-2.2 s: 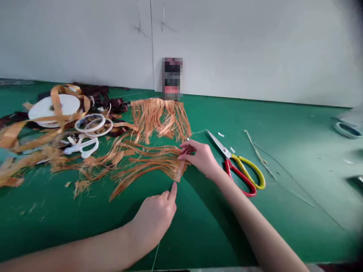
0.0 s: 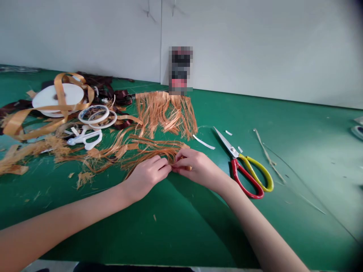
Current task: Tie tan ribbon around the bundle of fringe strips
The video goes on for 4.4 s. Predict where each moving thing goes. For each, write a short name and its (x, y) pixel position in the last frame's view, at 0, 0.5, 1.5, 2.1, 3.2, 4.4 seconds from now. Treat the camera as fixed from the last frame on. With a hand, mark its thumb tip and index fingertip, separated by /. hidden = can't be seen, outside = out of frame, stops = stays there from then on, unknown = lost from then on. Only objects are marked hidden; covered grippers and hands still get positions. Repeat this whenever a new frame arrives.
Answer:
left hand: (168, 169)/(168, 171) (166, 168)/(172, 169) (164, 173)/(172, 168) (164, 174)/(174, 167) (160, 174)/(167, 170) (170, 160)/(169, 161)
right hand: (176, 169)/(174, 173) (176, 165)/(173, 168) (180, 164)/(177, 168) (181, 164)/(179, 165) (179, 167)/(176, 163) (179, 160)/(175, 162)

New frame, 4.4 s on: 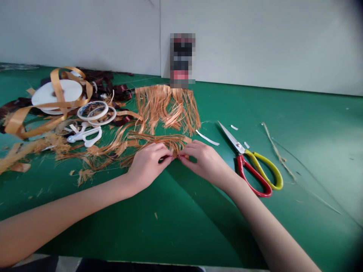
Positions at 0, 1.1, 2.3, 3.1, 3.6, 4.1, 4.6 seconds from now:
left hand: (172, 156)/(171, 158) (167, 159)/(175, 161) (168, 164)/(181, 157) (167, 166)/(180, 164) (168, 165)/(184, 159) stops
right hand: (181, 156)/(177, 158) (187, 160)/(183, 158) (185, 153)/(186, 156) (189, 158)/(185, 161) (189, 157)/(185, 157) (189, 152)/(191, 155) (184, 156)/(189, 155)

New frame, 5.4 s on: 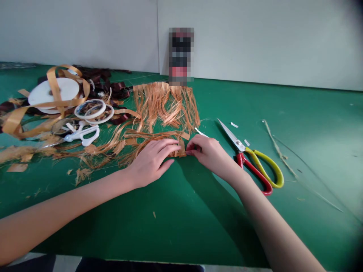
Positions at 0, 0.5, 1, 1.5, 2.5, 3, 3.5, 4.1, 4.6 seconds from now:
bundle of tan fringe strips: (176, 147) (174, 141) (176, 142) (176, 145) (172, 146) (170, 145) (174, 147) (176, 153) (174, 161)
left hand: (173, 159)/(181, 149) (181, 155)/(183, 157) (180, 151)/(182, 153) (176, 151)/(177, 152) (163, 156)/(172, 149) (168, 160)/(171, 158) (170, 150)/(176, 147) (178, 151)/(180, 144) (177, 155)/(178, 156)
right hand: (193, 151)/(189, 153) (192, 153)/(187, 155) (183, 152)/(187, 154) (187, 159)/(180, 159) (183, 158)/(183, 152) (181, 155)/(178, 159) (182, 146)/(181, 146) (183, 142)/(183, 142) (179, 155)/(180, 153)

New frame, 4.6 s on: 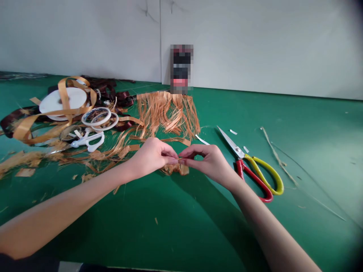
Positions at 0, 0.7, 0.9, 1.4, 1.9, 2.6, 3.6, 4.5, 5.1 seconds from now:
bundle of tan fringe strips: (176, 167) (176, 157) (177, 157) (181, 160) (177, 163) (171, 165) (178, 161) stops
left hand: (178, 161)/(179, 162) (172, 163)/(179, 144) (170, 157)/(180, 145) (175, 153)/(182, 148) (175, 159)/(178, 157) (153, 134)/(159, 129) (167, 158)/(163, 163) (173, 154)/(169, 156) (164, 151)/(168, 157)
right hand: (180, 162)/(181, 159) (187, 151)/(188, 149) (187, 151)/(188, 149) (186, 152)/(187, 149) (185, 153)/(187, 152) (188, 162)/(188, 162) (188, 154)/(190, 152) (188, 152)/(192, 151) (189, 151)/(192, 150)

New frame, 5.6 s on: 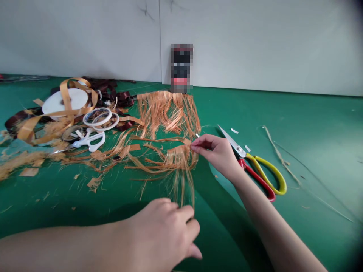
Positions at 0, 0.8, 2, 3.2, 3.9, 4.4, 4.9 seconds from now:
bundle of tan fringe strips: (179, 161) (181, 163) (178, 168) (178, 166) (194, 217) (164, 170) (163, 165)
left hand: (200, 259)/(189, 238) (176, 146)/(175, 147) (175, 155)/(183, 152) (167, 140)/(168, 142) (169, 246)/(179, 251) (153, 142)/(151, 146) (146, 139)/(147, 136)
right hand: (191, 147)/(193, 147) (192, 145)/(195, 144) (188, 160)/(192, 157) (189, 154)/(193, 153) (208, 128)/(198, 138) (191, 146)/(185, 138) (189, 149)/(187, 154)

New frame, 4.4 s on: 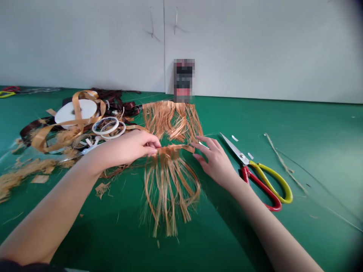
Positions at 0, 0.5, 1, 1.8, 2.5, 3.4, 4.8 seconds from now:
bundle of tan fringe strips: (170, 178) (168, 173) (172, 181) (173, 181) (174, 181) (173, 179) (148, 127)
left hand: (160, 151)/(158, 155) (152, 148)/(153, 144) (171, 161)/(173, 164) (176, 160)/(177, 165) (183, 155)/(186, 152) (180, 152)/(187, 149) (170, 169)/(185, 145)
right hand: (195, 154)/(189, 146) (193, 157)/(191, 162) (184, 164)/(181, 157) (185, 163)/(180, 160) (187, 161)/(184, 153) (193, 155)/(194, 154) (187, 161)/(185, 168)

